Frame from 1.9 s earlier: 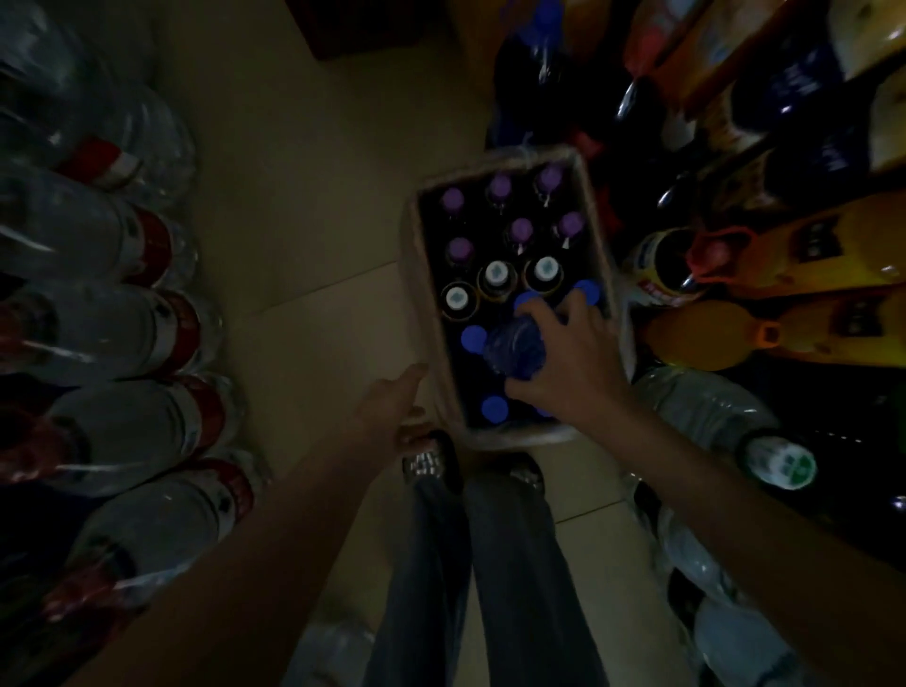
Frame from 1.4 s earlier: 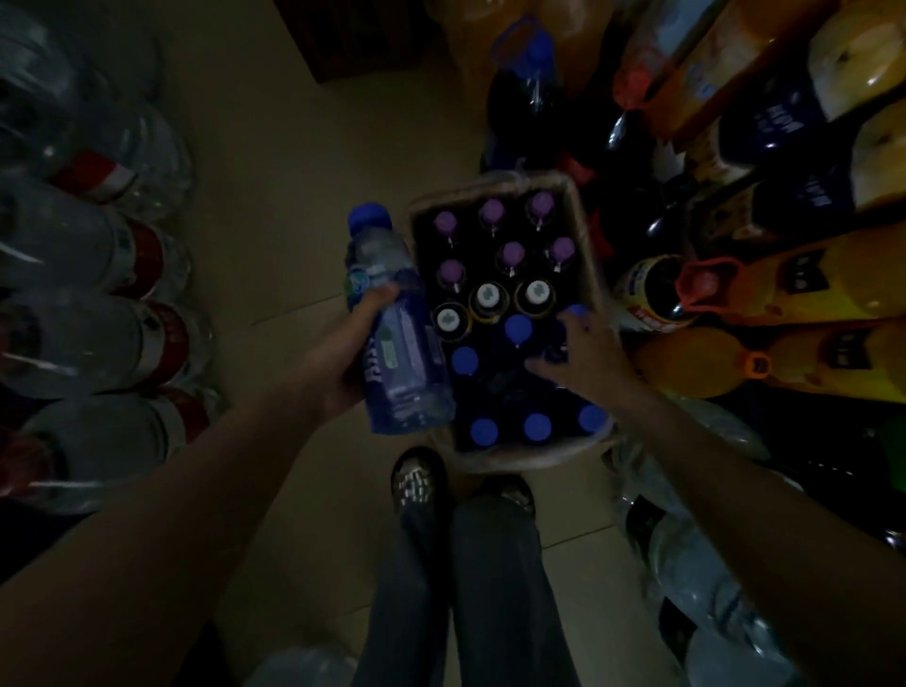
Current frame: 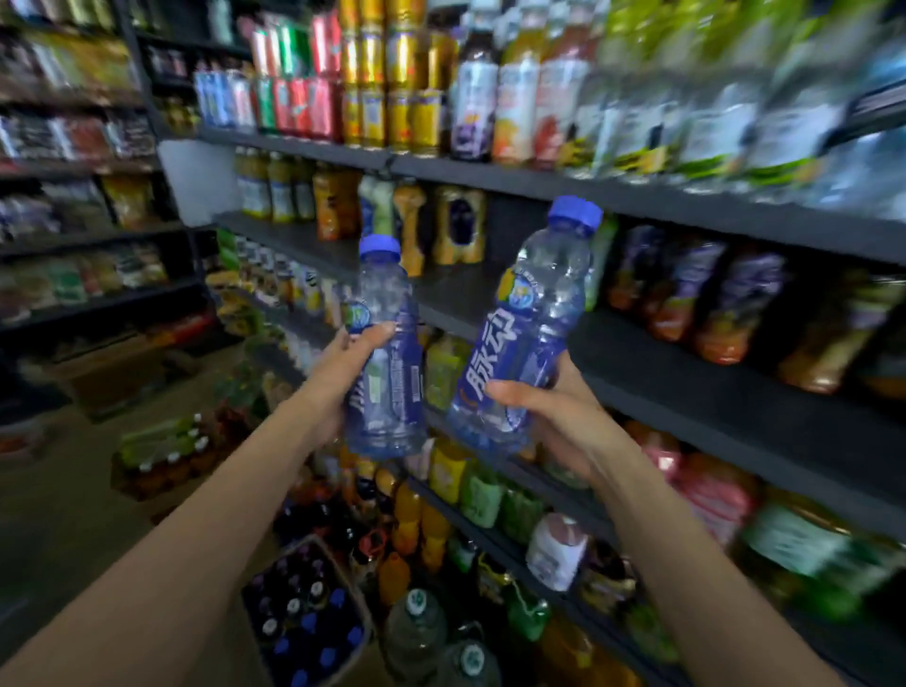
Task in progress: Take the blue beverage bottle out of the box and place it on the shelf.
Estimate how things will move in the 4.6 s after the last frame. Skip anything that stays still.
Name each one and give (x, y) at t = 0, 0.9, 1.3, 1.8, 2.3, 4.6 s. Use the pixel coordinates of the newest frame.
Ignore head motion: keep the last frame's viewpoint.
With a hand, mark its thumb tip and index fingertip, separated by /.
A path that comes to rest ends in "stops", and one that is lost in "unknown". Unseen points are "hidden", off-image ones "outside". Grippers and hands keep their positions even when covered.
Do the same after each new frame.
blue drink bottle: (382, 354) outside outside outside outside outside
blue drink bottle: (524, 329) outside outside outside outside outside
left hand: (389, 328)/(389, 327) outside outside outside outside (242, 673)/(236, 658)
right hand: (482, 412)/(498, 339) outside outside outside outside (307, 642)/(301, 624)

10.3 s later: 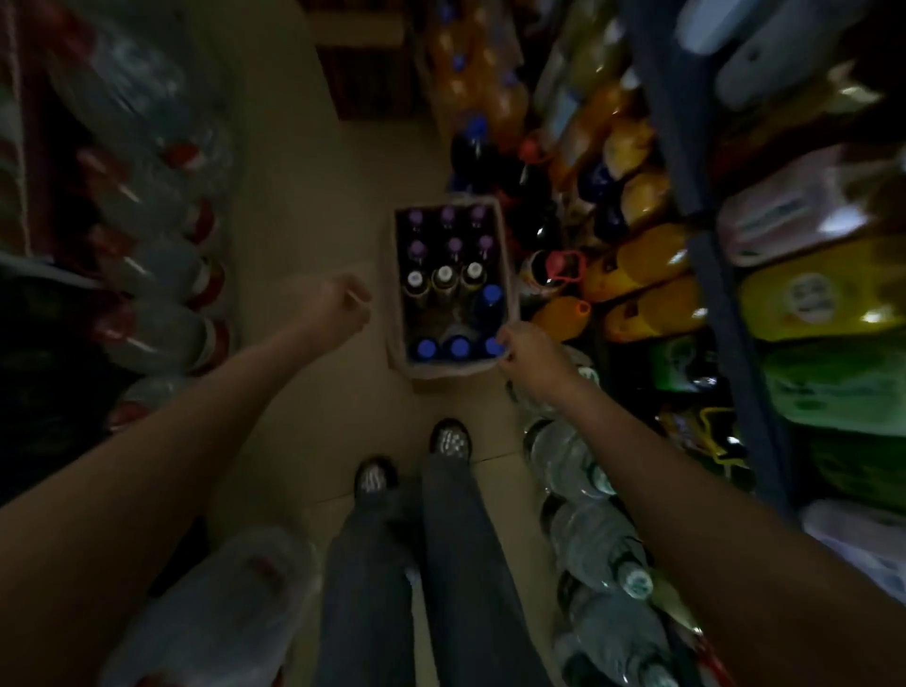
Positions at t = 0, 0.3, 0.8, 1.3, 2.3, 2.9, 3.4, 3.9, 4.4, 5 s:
blue drink bottle: (459, 347) (454, 345) (442, 309) (340, 320) hidden hidden hidden hidden hidden hidden
left hand: (354, 310)/(364, 299) (384, 327)/(389, 324) (424, 343)/(413, 297) (361, 322)/(334, 305) unknown
right hand: (500, 355)/(503, 344) (455, 344)/(457, 326) (436, 304)/(443, 284) (417, 358)/(423, 341) unknown

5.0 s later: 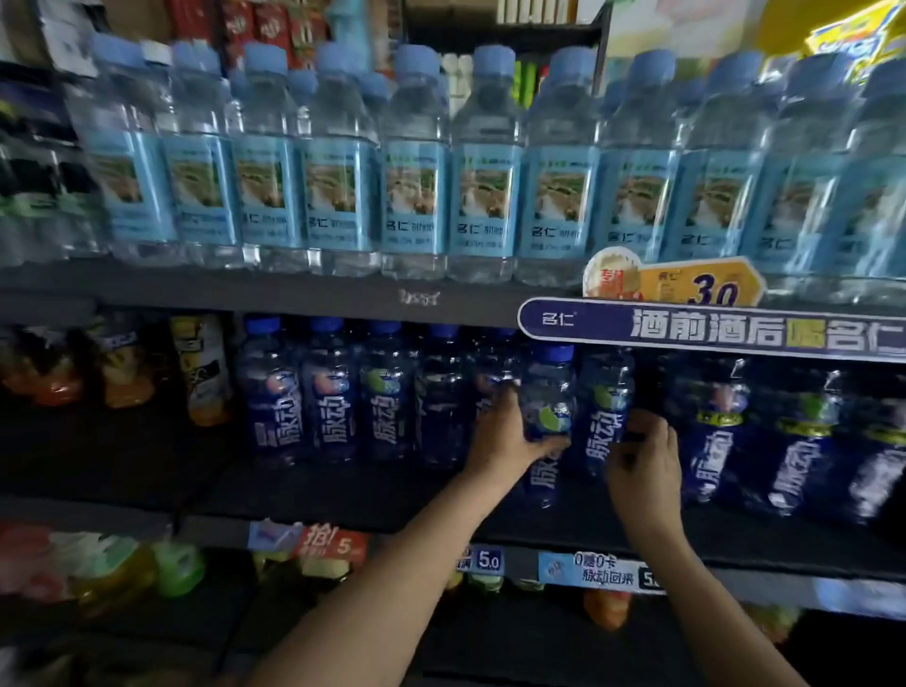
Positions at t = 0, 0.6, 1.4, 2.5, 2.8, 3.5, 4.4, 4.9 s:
left hand: (569, 438)/(523, 392) (298, 522)/(298, 478) unknown
right hand: (624, 450)/(631, 419) (519, 472)/(542, 440) outside outside outside outside outside outside

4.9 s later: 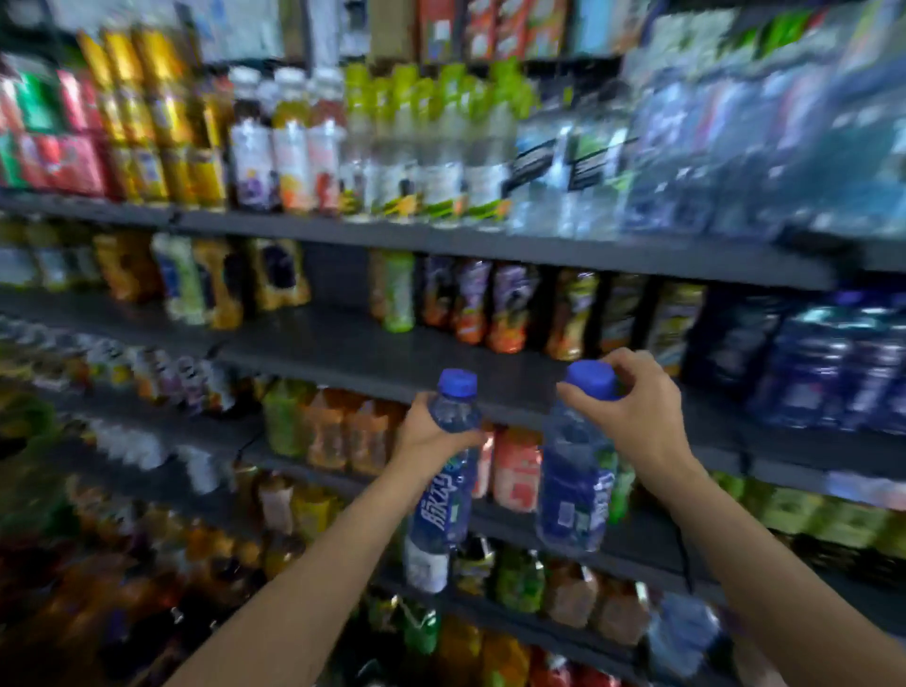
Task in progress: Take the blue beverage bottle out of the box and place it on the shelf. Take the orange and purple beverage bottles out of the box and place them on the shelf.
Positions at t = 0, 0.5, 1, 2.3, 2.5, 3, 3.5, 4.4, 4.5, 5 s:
blue drink bottle: (446, 465) outside outside outside stops
blue drink bottle: (579, 460) outside outside outside outside hidden hidden hidden hidden hidden
left hand: (480, 442)/(454, 408) outside outside outside/(903, 374) outside/(878, 388) outside outside outside outside outside
right hand: (554, 388)/(586, 381) outside outside outside outside (659, 598)/(634, 574) (317, 680)/(319, 658) (131, 673)/(138, 670) outside outside

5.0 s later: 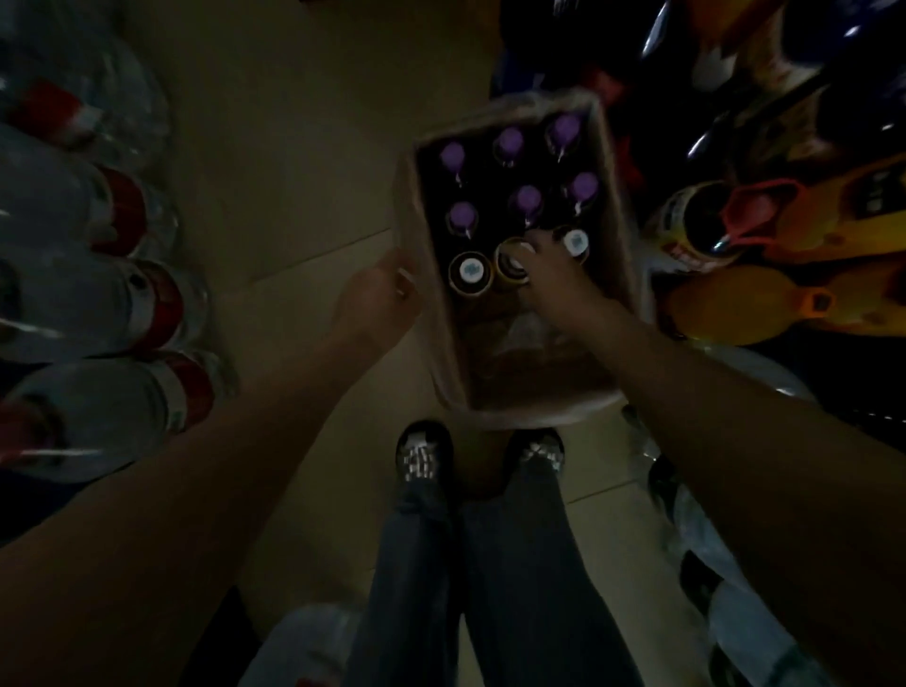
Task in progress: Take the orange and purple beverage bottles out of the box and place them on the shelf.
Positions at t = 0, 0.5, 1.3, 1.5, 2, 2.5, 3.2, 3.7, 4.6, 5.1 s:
orange iced tea bottle with white cap: (515, 261) (550, 294) (439, 318) (477, 263) hidden hidden hidden hidden hidden hidden
orange iced tea bottle with white cap: (572, 246) (568, 252) (561, 261) (641, 250) hidden hidden hidden hidden hidden hidden
left hand: (417, 292)/(419, 277) (535, 351)/(519, 264) (474, 312)/(468, 290) (540, 267)/(536, 228) unknown
right hand: (521, 290)/(504, 246) (548, 281)/(546, 262) (572, 255)/(565, 225) (691, 243)/(685, 201) unknown

